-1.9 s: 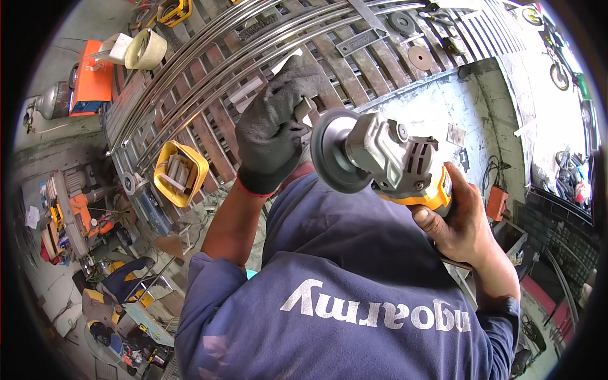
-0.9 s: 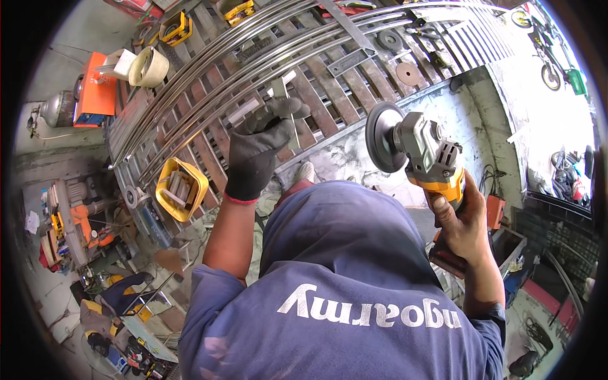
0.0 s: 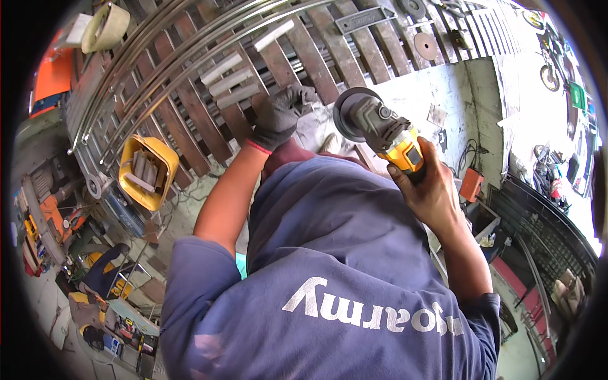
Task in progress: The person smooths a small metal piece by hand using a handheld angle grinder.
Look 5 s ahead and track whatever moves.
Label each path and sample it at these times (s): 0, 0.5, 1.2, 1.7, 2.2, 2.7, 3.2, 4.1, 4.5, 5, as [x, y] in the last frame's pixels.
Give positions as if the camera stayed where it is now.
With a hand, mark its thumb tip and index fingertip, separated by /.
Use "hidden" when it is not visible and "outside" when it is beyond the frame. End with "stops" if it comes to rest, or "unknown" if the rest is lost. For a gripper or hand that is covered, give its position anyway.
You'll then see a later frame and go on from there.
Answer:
yellow and grey angle grinder: [385, 131] [364, 131] [359, 129] [368, 130] [355, 128] [355, 132] [389, 125] [436, 112] [439, 117] [432, 120]
short metal angle piece: [309, 97] [314, 102] [314, 103] [318, 102] [318, 99] [318, 96] [319, 93] [321, 108] [339, 122] [338, 127]
left hand: [307, 103]/[311, 99] [303, 104]/[314, 102] [309, 108]/[316, 106] [310, 108]/[319, 105] [314, 109]/[321, 104] [314, 112]/[321, 105] [310, 102]/[321, 92] [330, 131]/[321, 133] [346, 145]/[343, 141] [348, 148]/[342, 142]
right hand: [391, 170]/[414, 140] [375, 167]/[397, 138] [373, 166]/[392, 130] [379, 168]/[401, 137] [368, 165]/[389, 130] [368, 168]/[388, 133] [397, 162]/[420, 137] [431, 176]/[456, 133] [433, 179]/[457, 135] [427, 183]/[450, 139]

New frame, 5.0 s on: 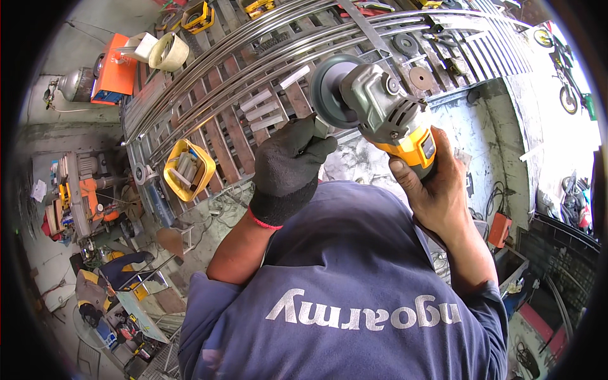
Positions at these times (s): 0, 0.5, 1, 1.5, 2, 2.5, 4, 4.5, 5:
yellow and grey angle grinder: [387, 112] [402, 125] [381, 168] [381, 167] [386, 169] [379, 167] [451, 140] [451, 161] [450, 176]
short metal angle piece: [320, 127] [296, 122] [287, 124] [291, 124] [285, 126] [289, 126] hidden hidden hidden
left hand: [330, 144]/[324, 138] [289, 127]/[295, 93] [279, 119]/[292, 87] [302, 127]/[291, 89] [278, 118]/[288, 85] [279, 130]/[289, 89] [163, 153]/[152, 141] [275, 123]/[276, 114] [270, 129]/[271, 117]
right hand: [390, 163]/[412, 129] [410, 170]/[421, 142] [399, 218]/[403, 179] [399, 221]/[403, 177] [402, 222]/[408, 180] [398, 219]/[402, 177] [455, 169]/[456, 158] [449, 190]/[456, 177] [444, 203]/[451, 195]

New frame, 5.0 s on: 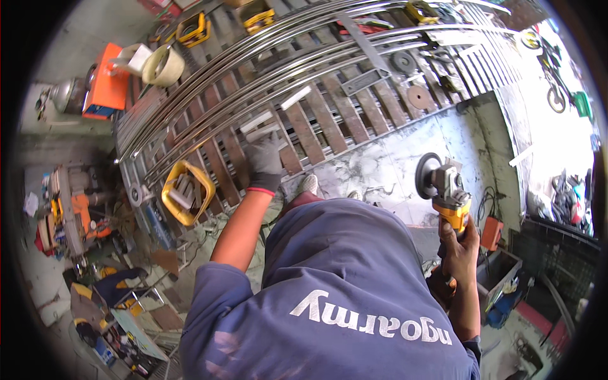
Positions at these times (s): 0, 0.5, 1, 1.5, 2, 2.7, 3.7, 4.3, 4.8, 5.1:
yellow and grey angle grinder: [449, 197] [412, 183] [372, 177] [360, 175] [357, 174] [360, 175] [358, 166] [367, 176] [410, 147] [411, 139]
short metal angle piece: [275, 145] [319, 145] [316, 141] [315, 140] [316, 138] [317, 140] hidden [320, 144] [317, 129] [344, 141]
left hand: [269, 147]/[270, 134] [323, 151]/[325, 141] [328, 155]/[333, 144] [328, 154]/[333, 146] [334, 157]/[336, 145] [333, 155]/[337, 146] [338, 164]/[340, 151] [337, 157]/[339, 146] [338, 148]/[331, 144] [345, 158]/[333, 156]
right hand: [444, 222]/[450, 214] [412, 214]/[434, 188] [378, 209]/[395, 175] [367, 207]/[385, 172] [365, 206]/[380, 170] [368, 207]/[383, 172] [365, 196]/[382, 163] [375, 208]/[391, 174] [408, 187]/[432, 156] [409, 189]/[436, 146]

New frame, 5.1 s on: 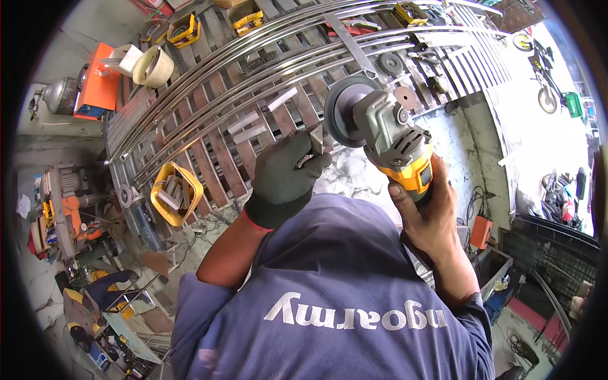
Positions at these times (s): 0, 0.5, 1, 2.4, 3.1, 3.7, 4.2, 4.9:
yellow and grey angle grinder: [391, 138] [398, 144] [410, 145] [412, 185] [440, 182] [389, 181] [355, 185] [345, 180]
short metal angle piece: [316, 141] [328, 155] [318, 159] [256, 136] [283, 133] [309, 153] [317, 157] [317, 157]
left hand: [327, 158]/[314, 156] [332, 172]/[325, 169] [316, 166]/[321, 142] [274, 147]/[266, 112] [287, 143]/[279, 92] [309, 155]/[311, 154] [314, 163]/[318, 159] [317, 159]/[317, 158]
right hand: [390, 187]/[417, 144] [397, 196]/[420, 153] [414, 200]/[429, 159] [420, 229]/[422, 198] [443, 219]/[443, 192] [394, 217]/[413, 184] [365, 217]/[380, 181] [358, 210]/[369, 172]

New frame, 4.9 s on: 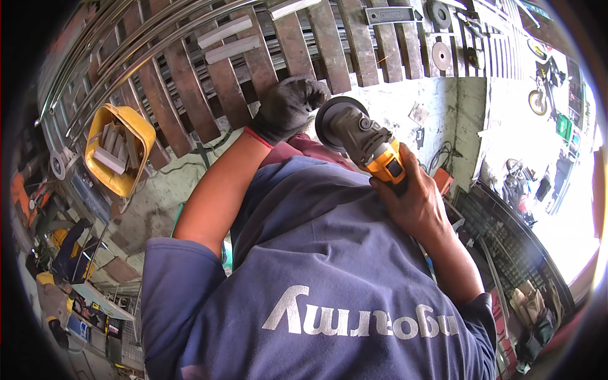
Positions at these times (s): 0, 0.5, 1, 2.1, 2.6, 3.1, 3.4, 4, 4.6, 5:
yellow and grey angle grinder: [367, 141] [374, 143] [370, 138] [375, 139] [372, 138] [383, 139] [377, 136] [387, 138] [493, 112] [498, 152]
short metal angle piece: [323, 93] [324, 94] [326, 94] [327, 94] [329, 94] [329, 95] [329, 95] [317, 91] [309, 52] [296, 61]
left hand: [322, 95]/[322, 95] [318, 98]/[323, 96] [318, 97]/[323, 95] [319, 100]/[324, 98] [322, 98]/[326, 96] [323, 100]/[325, 99] [322, 101]/[326, 99] [314, 97]/[320, 98] [344, 85]/[343, 71] [355, 134]/[349, 116]
right hand: [376, 183]/[399, 140] [383, 185]/[404, 144] [381, 181]/[400, 140] [385, 184]/[406, 142] [383, 180]/[403, 139] [392, 182]/[412, 142] [388, 179]/[408, 140] [397, 177]/[420, 140] [477, 158]/[483, 131] [463, 205]/[499, 165]

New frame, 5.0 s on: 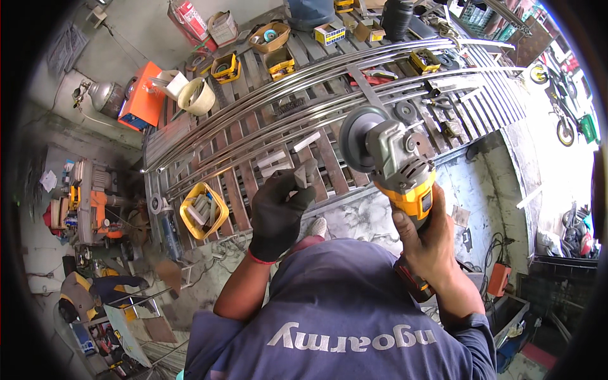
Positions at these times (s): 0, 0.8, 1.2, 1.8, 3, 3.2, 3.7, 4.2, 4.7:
yellow and grey angle grinder: [399, 166] [389, 176] [383, 181] [371, 220] [425, 196] [424, 190] [427, 203] [437, 213] [419, 208]
short metal angle piece: [305, 173] [313, 190] [306, 190] [283, 182] [206, 200] [205, 205] [203, 218] stops
short metal angle piece: [271, 159] [271, 159] [271, 159] [271, 159] [271, 159] [271, 159] [271, 159] [284, 161] [304, 174]
left hand: [310, 189]/[307, 182] [324, 203]/[318, 197] [313, 201]/[313, 182] [278, 177]/[289, 144] [213, 200]/[206, 193] [223, 190]/[219, 179] [282, 166]/[283, 156] [284, 164]/[281, 146] [318, 179]/[321, 175]

